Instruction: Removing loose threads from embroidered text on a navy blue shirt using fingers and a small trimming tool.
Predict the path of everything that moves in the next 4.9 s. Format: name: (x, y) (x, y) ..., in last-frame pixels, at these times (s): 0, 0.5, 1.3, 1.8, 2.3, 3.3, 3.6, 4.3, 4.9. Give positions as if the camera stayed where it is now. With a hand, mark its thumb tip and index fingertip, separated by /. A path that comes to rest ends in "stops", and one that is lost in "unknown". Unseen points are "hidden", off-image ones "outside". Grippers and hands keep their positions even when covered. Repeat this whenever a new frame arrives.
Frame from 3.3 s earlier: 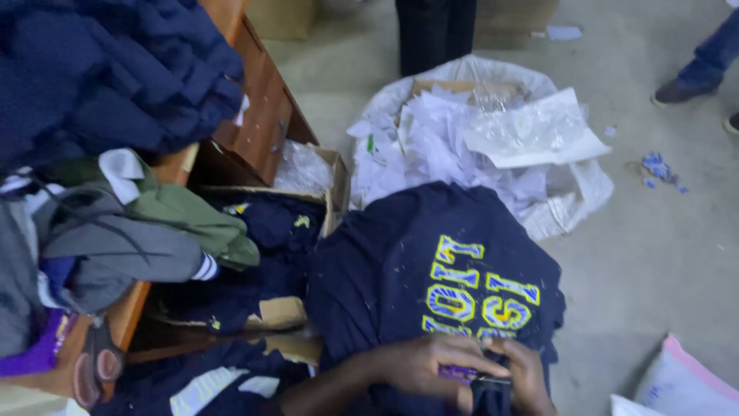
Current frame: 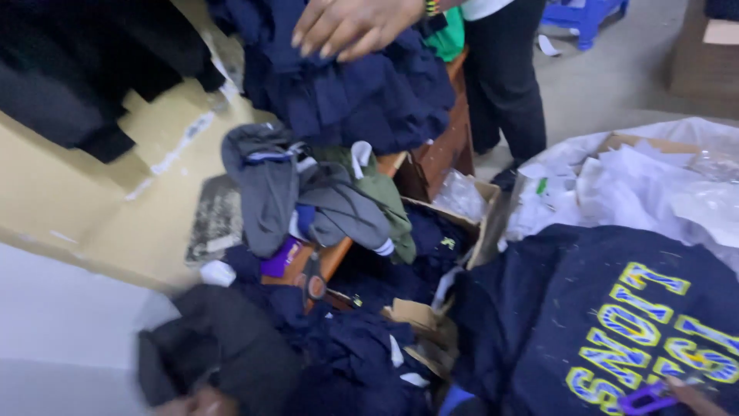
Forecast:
navy shirt with ISK LIONS embroidery: (606, 329) (606, 329) (606, 329) (617, 309) (601, 307) (596, 316) (600, 313) (587, 326) (585, 328)
purple thread snips: hidden (603, 373) (614, 382) (619, 355) (606, 276) (609, 283) (612, 280) (588, 272) (602, 285)
dark gray garment: hidden (331, 296) (670, 5) hidden hidden hidden hidden hidden hidden

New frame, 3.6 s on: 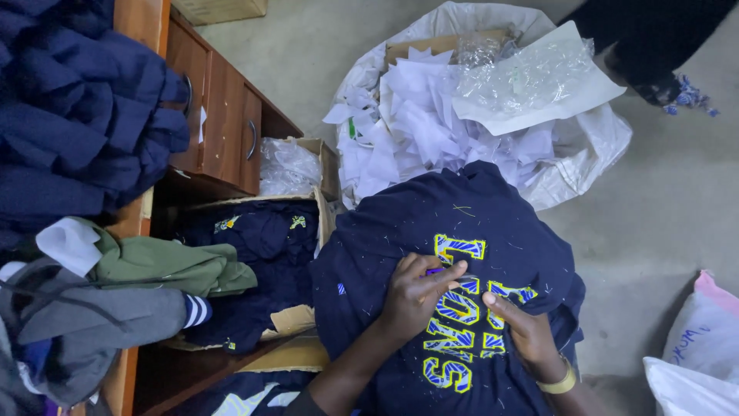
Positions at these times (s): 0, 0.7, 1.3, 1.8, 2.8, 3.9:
purple thread snips: (441, 272) (417, 275) (434, 283) (427, 283) (411, 278) (400, 285)
left hand: (454, 279)/(461, 264) (435, 285)/(438, 262) (441, 292)/(446, 278) (440, 291)/(441, 276) (418, 279)/(413, 255) (419, 292)/(417, 277)
right hand: (492, 303)/(490, 277) (505, 311)/(498, 292) (510, 306)/(499, 292) (509, 311)/(504, 296) (496, 327)/(495, 306) (490, 311)/(482, 293)

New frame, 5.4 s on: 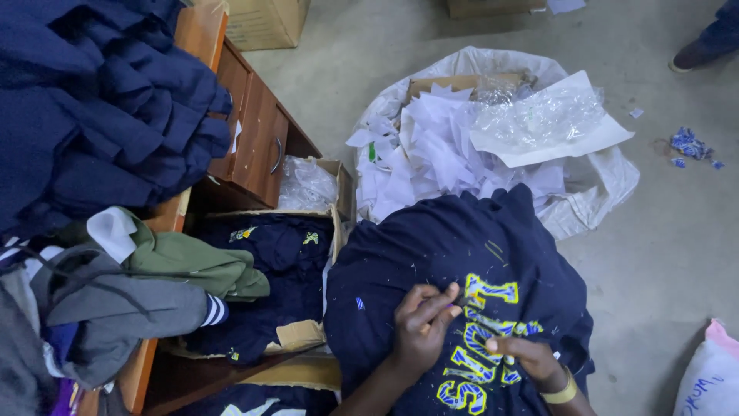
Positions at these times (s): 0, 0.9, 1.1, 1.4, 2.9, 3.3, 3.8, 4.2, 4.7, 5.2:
purple thread snips: (440, 300) (448, 319) (437, 316) (451, 322) (440, 286) (443, 284) (444, 287) (456, 286) (463, 285) (470, 289)
left hand: (458, 306)/(455, 287) (450, 306)/(451, 293) (443, 311)/(440, 293) (457, 317)/(449, 296) (452, 294)/(457, 283) (452, 292)/(459, 284) (458, 302)/(462, 282) (467, 291)/(476, 285) (478, 294)/(484, 280) (482, 290)/(496, 288)
right hand: (495, 353)/(490, 340) (476, 352)/(472, 336) (481, 351)/(473, 341) (484, 354)/(476, 334) (511, 370)/(493, 358) (512, 373)/(495, 362) (503, 363)/(488, 350) (505, 366)/(489, 352) (506, 357)/(497, 341) (507, 360)/(496, 345)

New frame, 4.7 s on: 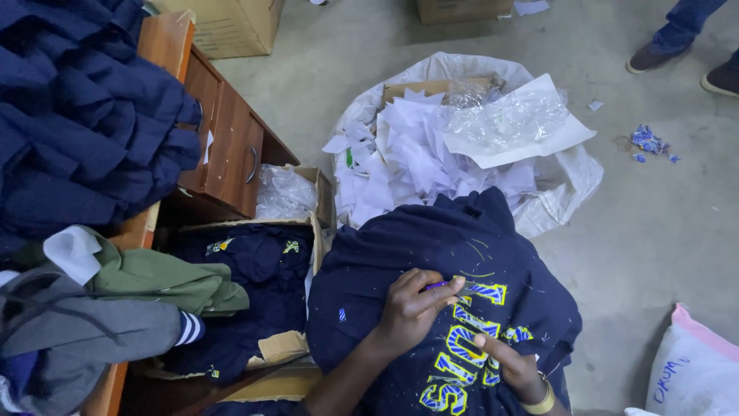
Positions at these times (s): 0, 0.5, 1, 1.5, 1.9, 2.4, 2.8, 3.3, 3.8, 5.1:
purple thread snips: (440, 285) (447, 289) (449, 284) (458, 289) (460, 289) (448, 297) (453, 293) (440, 288) (438, 293) (457, 319)
left hand: (455, 293)/(460, 280) (459, 289)/(471, 286) (463, 294)/(470, 277) (463, 290)/(483, 288) (460, 291)/(484, 288) (462, 304)/(471, 292) (464, 306)/(476, 292) (450, 291)/(456, 272) (454, 301)/(459, 284) (456, 326)/(478, 319)
right hand: (487, 353)/(478, 338) (489, 357)/(477, 343) (476, 340)/(479, 319) (478, 340)/(483, 315) (479, 347)/(480, 331) (489, 352)/(481, 334) (487, 351)/(479, 334) (491, 349)/(481, 333) (492, 352)/(483, 342) (502, 330)/(496, 310)

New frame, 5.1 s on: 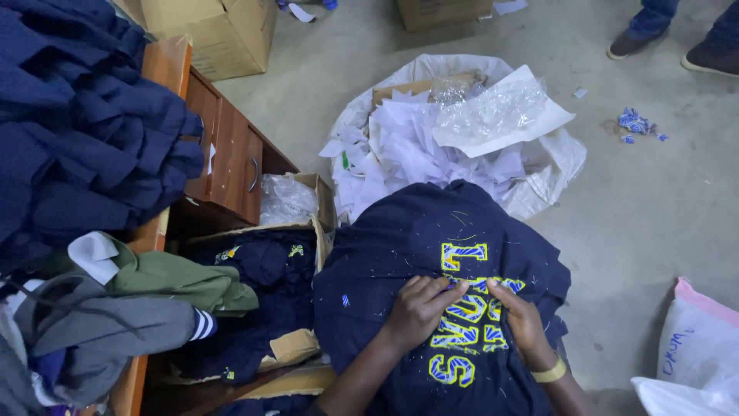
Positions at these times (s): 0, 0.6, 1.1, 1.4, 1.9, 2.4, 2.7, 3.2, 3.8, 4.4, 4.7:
purple thread snips: (448, 287) (449, 281) (451, 278) (451, 279) (475, 288) (471, 282) (459, 309) (429, 316) (422, 311) (436, 338) (440, 345)
left hand: (448, 293)/(467, 285) (458, 291)/(466, 274) (451, 281)/(467, 274) (458, 287)/(470, 269) (484, 296)/(493, 277) (467, 284)/(493, 275) (469, 315)/(472, 291) (444, 326)/(447, 309) (437, 321)/(439, 303) (445, 345)/(448, 326) (444, 353)/(458, 341)
right hand: (497, 304)/(490, 285) (494, 305)/(491, 286) (495, 302)/(490, 282) (515, 278)/(484, 279) (528, 312)/(522, 290) (525, 302)/(522, 282) (500, 321)/(494, 286) (510, 317)/(489, 301) (518, 318)/(494, 304) (502, 382)/(492, 340) (503, 349)/(487, 338)

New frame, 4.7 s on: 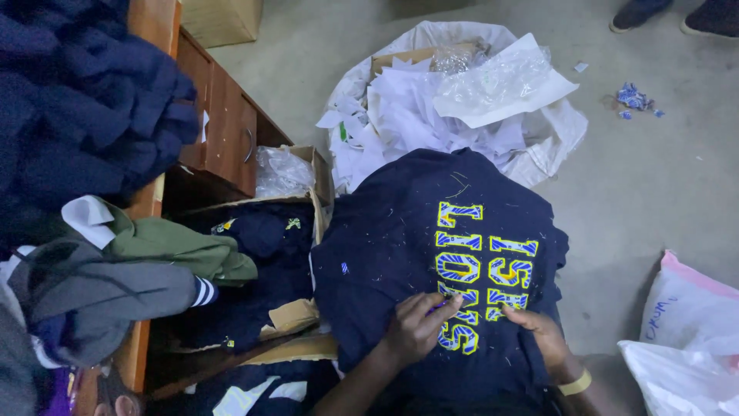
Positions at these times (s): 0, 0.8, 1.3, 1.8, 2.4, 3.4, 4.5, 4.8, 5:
navy shirt with ISK LIONS embroidery: (442, 266) (437, 279) (436, 283) (437, 284) (433, 279) (434, 285) (438, 282) stops
purple thread snips: (442, 304) (445, 352) (447, 352) (428, 337) (414, 324) (432, 348) (449, 380) stops
left hand: (447, 311)/(460, 299) (462, 356)/(456, 336) (461, 358)/(457, 338) (439, 337)/(431, 318) (429, 328)/(431, 316) (444, 350)/(444, 332) (457, 379)/(457, 360) (459, 389)/(452, 366) (460, 388)/(457, 371)
right hand: (503, 308)/(487, 299) (505, 343)/(500, 318) (502, 340)/(499, 313) (515, 304)/(497, 301) (513, 306)/(489, 300) (493, 368)/(481, 323) (510, 339)/(499, 325) (507, 345)/(497, 326) (504, 345)/(496, 326)

